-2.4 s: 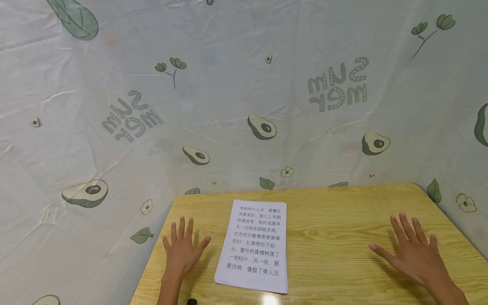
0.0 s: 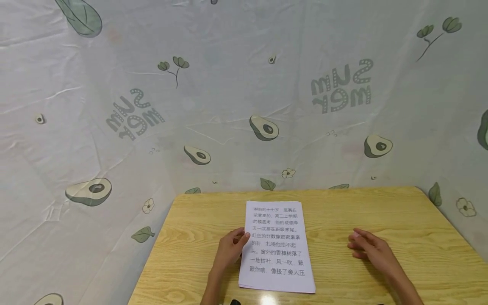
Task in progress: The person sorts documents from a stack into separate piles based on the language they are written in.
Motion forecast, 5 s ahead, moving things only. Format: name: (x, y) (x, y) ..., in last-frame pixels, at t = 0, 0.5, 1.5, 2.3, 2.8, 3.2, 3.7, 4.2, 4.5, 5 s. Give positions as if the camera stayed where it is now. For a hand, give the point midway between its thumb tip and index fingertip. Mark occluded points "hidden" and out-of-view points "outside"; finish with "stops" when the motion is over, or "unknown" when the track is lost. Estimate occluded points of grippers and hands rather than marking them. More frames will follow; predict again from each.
white sheet with Chinese text: (275, 243) (293, 241) (296, 238) (296, 238) (295, 238) (296, 238) (295, 238) (295, 237) (293, 232) (291, 230)
left hand: (252, 231) (266, 229) (267, 227) (269, 233) (268, 231) (269, 233) (271, 230) (268, 230) (267, 229) (264, 229)
right hand: (359, 231) (344, 230) (327, 231) (328, 235) (327, 234) (327, 236) (325, 233) stops

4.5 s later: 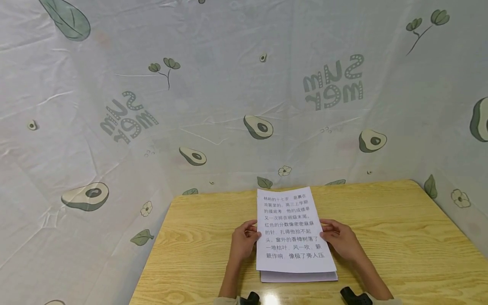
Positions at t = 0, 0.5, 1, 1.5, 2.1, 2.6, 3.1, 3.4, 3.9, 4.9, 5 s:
white sheet with Chinese text: (291, 230) (289, 227) (274, 231) (256, 234) (243, 237) (235, 238) (230, 238) stops
left hand: (264, 228) (262, 227) (248, 229) (232, 232) (219, 235) (212, 236) (207, 236) (204, 237) (204, 237) (208, 233) (212, 232)
right hand: (325, 227) (322, 226) (308, 228) (291, 230) (276, 232) (268, 233) (263, 233) (260, 234) (260, 234) (267, 234) (272, 233)

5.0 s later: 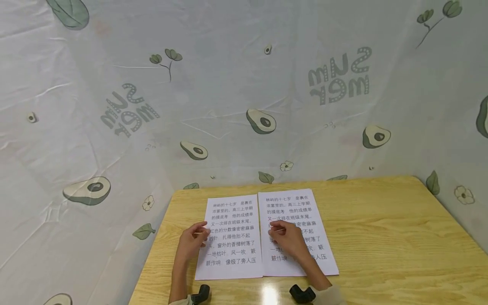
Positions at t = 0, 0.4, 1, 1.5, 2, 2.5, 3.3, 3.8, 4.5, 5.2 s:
white sheet with Chinese text: (294, 230) (294, 230) (294, 230) (294, 230) (296, 232) (295, 232) (294, 231) (292, 227) (288, 225) (262, 229)
left hand: (213, 227) (235, 223) (259, 220) (265, 221) (267, 224) (268, 222) (268, 222) (265, 220) (260, 219) (236, 224)
right hand: (273, 229) (294, 225) (321, 221) (329, 223) (326, 226) (325, 224) (324, 223) (325, 221) (322, 220) (296, 222)

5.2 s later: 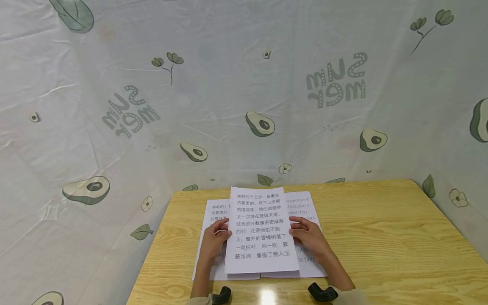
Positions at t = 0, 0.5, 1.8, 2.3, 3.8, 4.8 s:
white sheet with Chinese text: (260, 230) (245, 232) (229, 234) stops
left hand: (235, 226) (221, 228) (205, 231) (206, 231) (244, 222) (263, 222)
right hand: (294, 224) (278, 226) (260, 230) (260, 231) (315, 223) (329, 226)

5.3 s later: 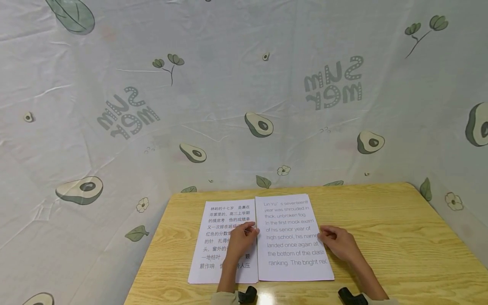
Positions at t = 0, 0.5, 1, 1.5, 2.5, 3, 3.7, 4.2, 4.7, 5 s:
white sheet with English text: (291, 236) (291, 235) (291, 235) (292, 235) (293, 228) (293, 227) (317, 230) (334, 231) (346, 231) (351, 231)
left hand: (262, 227) (263, 229) (264, 228) (268, 227) (264, 223) (265, 222) (288, 225) (304, 225) (315, 225) (320, 224)
right hand: (325, 231) (323, 232) (323, 231) (321, 231) (325, 226) (328, 225) (351, 226) (369, 227) (380, 227) (385, 228)

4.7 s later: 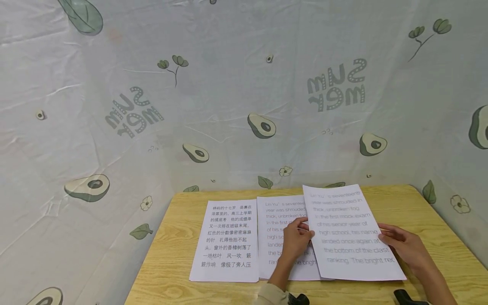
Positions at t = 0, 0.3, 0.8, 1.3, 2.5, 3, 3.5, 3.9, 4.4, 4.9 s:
white sheet with English text: (348, 232) (352, 232) (362, 233) stops
left hand: (316, 225) (321, 225) (330, 226) (332, 228) (273, 218) (261, 220) (262, 222) (265, 225) stops
right hand: (381, 228) (386, 229) (394, 230) (399, 232) (343, 222) (329, 223) (328, 226) (325, 228) stops

